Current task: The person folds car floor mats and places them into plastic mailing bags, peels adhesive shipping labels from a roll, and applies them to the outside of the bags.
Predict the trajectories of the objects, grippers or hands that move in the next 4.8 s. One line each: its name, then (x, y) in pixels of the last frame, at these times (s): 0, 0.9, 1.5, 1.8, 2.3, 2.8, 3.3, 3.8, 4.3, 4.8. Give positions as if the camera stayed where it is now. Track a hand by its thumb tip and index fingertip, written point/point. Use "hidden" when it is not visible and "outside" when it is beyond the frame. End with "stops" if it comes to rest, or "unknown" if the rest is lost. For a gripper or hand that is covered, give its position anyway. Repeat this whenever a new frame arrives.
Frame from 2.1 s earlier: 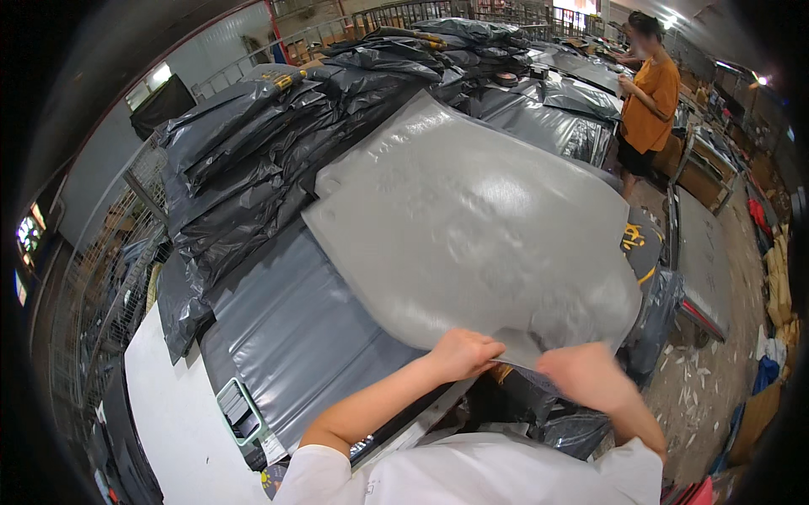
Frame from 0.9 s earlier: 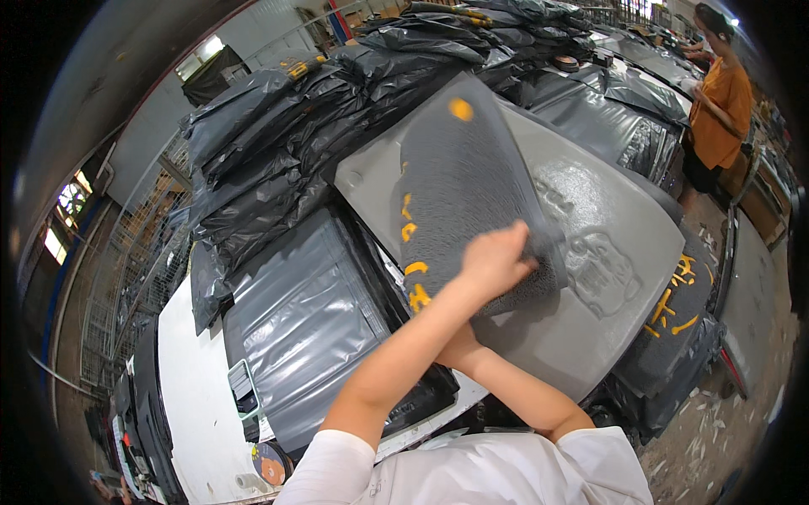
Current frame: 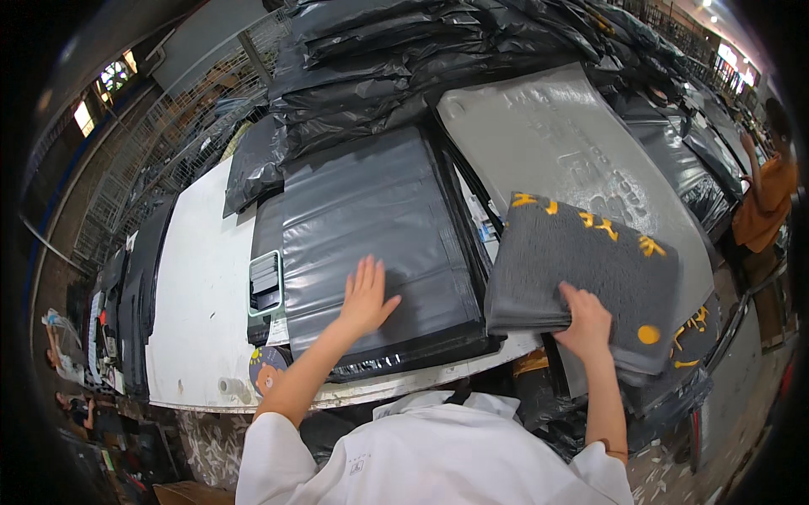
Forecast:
gray floor mat with yellow print: (582, 278) (473, 347) (441, 312) (415, 344) (401, 348) hidden hidden hidden hidden hidden
gray plastic mailing bag: (373, 246) (357, 248) (333, 227) (342, 218) (356, 233) (268, 194) (299, 222) (354, 279) (361, 273) (361, 273)
left hand: (401, 299)/(382, 261) (357, 324)/(355, 314) (311, 320)/(302, 296) (329, 304)/(338, 279) (323, 340)/(317, 330) (127, 254)/(141, 244) (75, 102)/(86, 97) (330, 396)/(325, 402) (274, 310)/(275, 307) (260, 285)/(260, 281)
right hand: (564, 321)/(569, 295) (438, 409)/(424, 382) (390, 358)/(365, 327) (341, 293)/(343, 289) (472, 286)/(469, 279) (493, 99)/(464, 94) unknown

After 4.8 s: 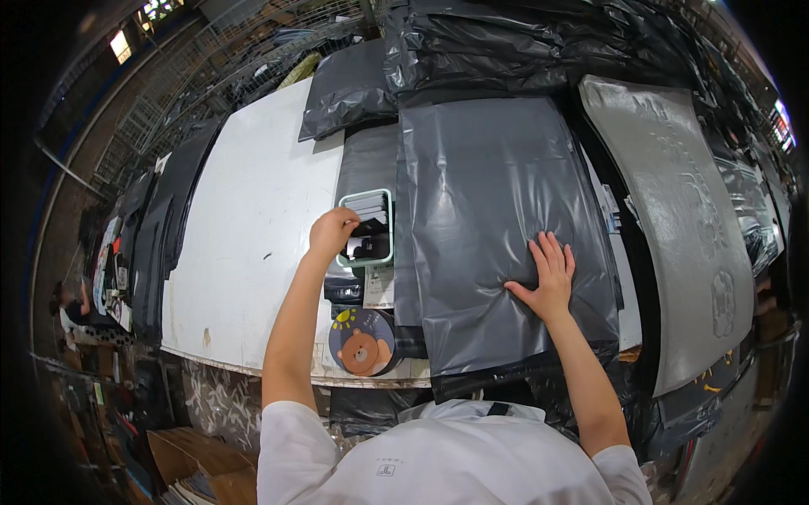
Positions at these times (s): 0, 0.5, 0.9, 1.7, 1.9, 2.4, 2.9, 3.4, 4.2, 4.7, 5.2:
gray plastic mailing bag: (503, 234) (502, 224) (523, 239) (522, 270) (515, 266) (529, 229) (513, 218) (545, 261) (550, 269) stops
white shipping label: (378, 288) (378, 288) (378, 288) (378, 288) (378, 288) (378, 288) (378, 288) (378, 288) (380, 279) (516, 307) (528, 317)
small dark card: (367, 227) (565, 315) hidden hidden hidden hidden hidden hidden hidden hidden hidden
left hand: (354, 223)/(355, 218) (500, 349)/(521, 324) (475, 348)/(494, 318) (427, 399)/(433, 395) (407, 384)/(410, 374) (469, 294)/(479, 297) (430, 254)/(422, 250) (455, 327)/(463, 314) (384, 290)/(380, 283) (478, 357)/(479, 345) (481, 371)/(481, 366)
right hand: (511, 283)/(536, 244) (567, 318)/(573, 288) (498, 285)/(494, 280) (480, 405)/(483, 400) (576, 441)/(579, 437) (632, 245)/(618, 240) (560, 217)/(593, 215) (462, 357)/(461, 337) (503, 313)/(503, 281) (517, 328)/(511, 314) (530, 344)/(526, 322)

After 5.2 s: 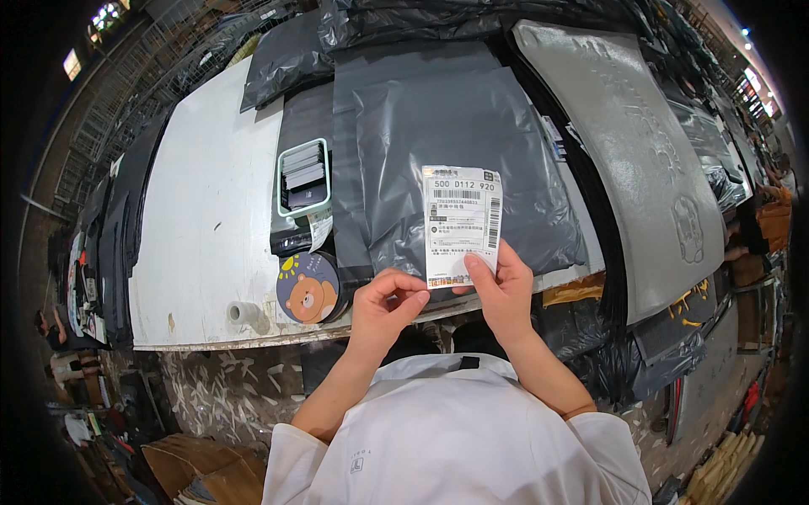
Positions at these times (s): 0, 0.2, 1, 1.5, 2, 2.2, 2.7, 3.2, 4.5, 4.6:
gray plastic mailing bag: (461, 158) (461, 158) (461, 158) (461, 158) (461, 158) (461, 158) (461, 158) (461, 158) (476, 40) outside
white shipping label: (461, 226) (457, 226) (448, 224) (452, 223) (444, 221) (421, 235) (507, 233) (493, 200) (506, 219) (470, 48)
left hand: (426, 297)/(424, 290) (424, 295)/(420, 294) (421, 292)/(416, 288) (420, 293)/(416, 286) (419, 290)/(413, 286) (416, 286)/(410, 283) (369, 323)/(369, 319) (377, 320)/(377, 314) (353, 278)/(355, 236) (299, 290)/(257, 240)
right hand: (471, 257)/(464, 237) (467, 258)/(460, 238) (458, 258)/(473, 212) (460, 257)/(475, 212) (454, 259)/(468, 212) (440, 278)/(443, 240) (565, 207)/(559, 207) (475, 188)/(493, 150) (625, 130)/(653, 114) (597, 3)/outside

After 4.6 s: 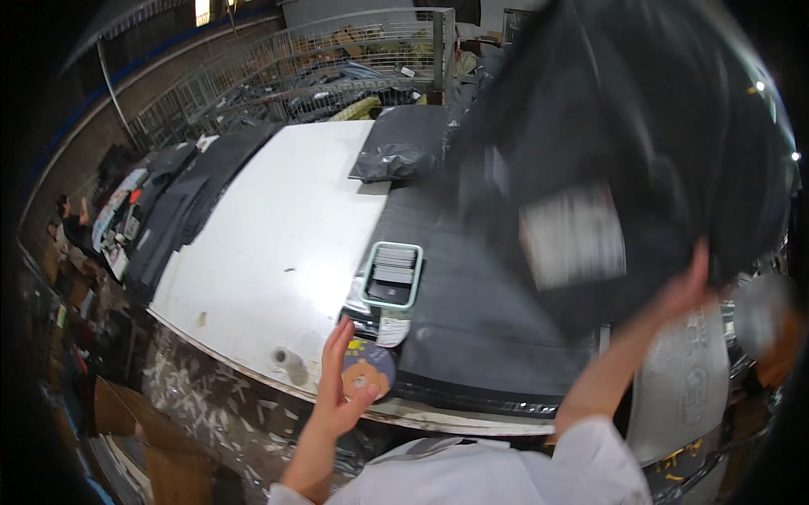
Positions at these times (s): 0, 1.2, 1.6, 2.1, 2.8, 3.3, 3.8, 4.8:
gray floor mat with yellow print: (680, 379) (700, 340) (670, 369) (693, 276) (673, 293) (650, 298) (646, 297) (664, 307)
left hand: (376, 379)/(354, 325) (550, 419)/(566, 407) (583, 431)/(602, 423) (603, 195)/(590, 167) (614, 264)/(599, 248) (536, 275)/(523, 270) (520, 269)/(507, 270) (642, 364)/(660, 351)
right hand: (674, 215)/(690, 202) (671, 422)/(670, 419) (647, 457)/(649, 453) (663, 316)/(682, 298) (645, 348)/(657, 331) (688, 343)/(699, 337) (670, 336)/(692, 325) (653, 390)/(665, 380)

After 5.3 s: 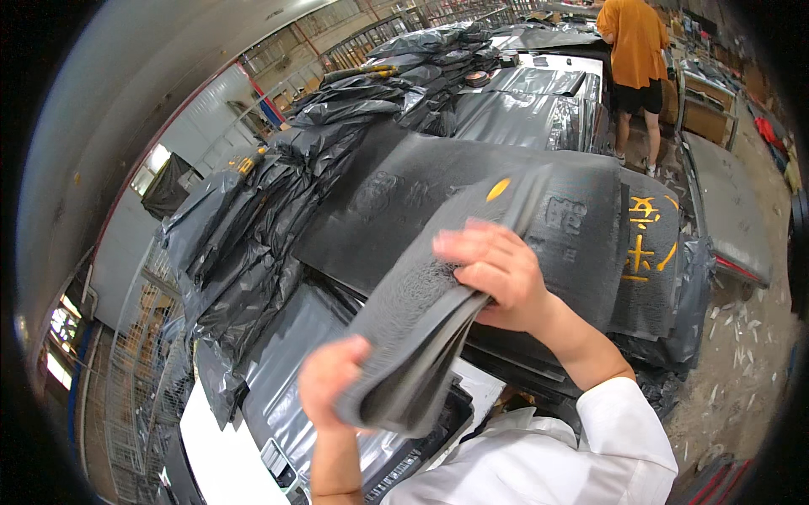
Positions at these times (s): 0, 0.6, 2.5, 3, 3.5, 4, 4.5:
gray floor mat with yellow print: (436, 303) (497, 301) (404, 468) hidden hidden hidden hidden
gray plastic mailing bag: (303, 360) (303, 360) (326, 428) (241, 434) (294, 448) (339, 416) (339, 416)
left hand: (381, 390)/(355, 365) (352, 397)/(326, 385) outside/(335, 500) unknown
right hand: (460, 301)/(471, 282) (489, 355)/(468, 333) (435, 410)/(422, 403) (122, 219)/(115, 247) (355, 358)/(353, 352) (346, 436)/(331, 411) (363, 436)/(346, 412)

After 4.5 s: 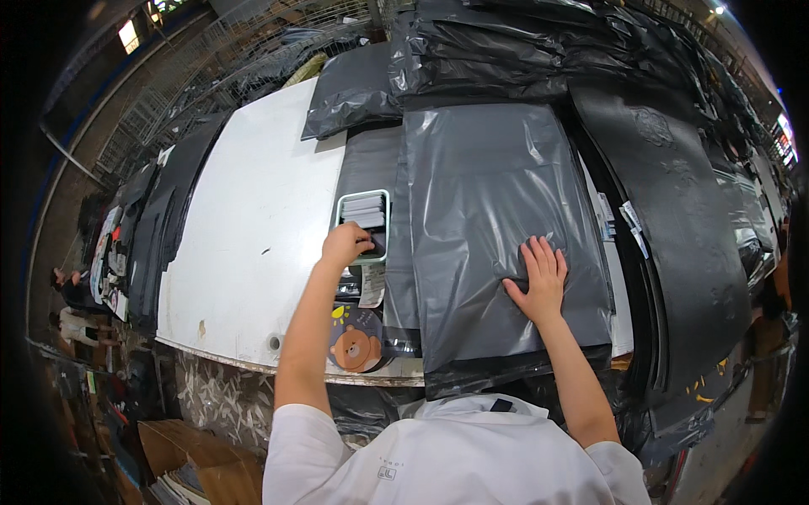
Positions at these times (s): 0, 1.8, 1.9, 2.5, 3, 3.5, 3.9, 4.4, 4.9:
gray plastic mailing bag: (503, 240) (505, 248) (513, 245) (508, 268) (514, 264) (499, 217) (506, 210) (523, 251) (523, 251)
white shipping label: (372, 287) (372, 287) (372, 287) (372, 287) (372, 287) (372, 287) (372, 287) (377, 283) (487, 300)
left hand: (368, 246)/(368, 237) (426, 357)/(411, 326) (417, 366)/(425, 363) (424, 400)/(431, 397) (438, 350)/(449, 346) (418, 259)/(430, 254) (436, 240)/(429, 241) (379, 298)/(375, 280) (470, 350)/(478, 337)
right hand: (509, 280)/(527, 247) (480, 338)/(478, 324) (452, 414)/(449, 405) (435, 393)/(430, 386) (627, 372)/(623, 377) (597, 217)/(591, 211) (564, 215)/(590, 214) (433, 377)/(428, 346) (481, 325)/(471, 314)

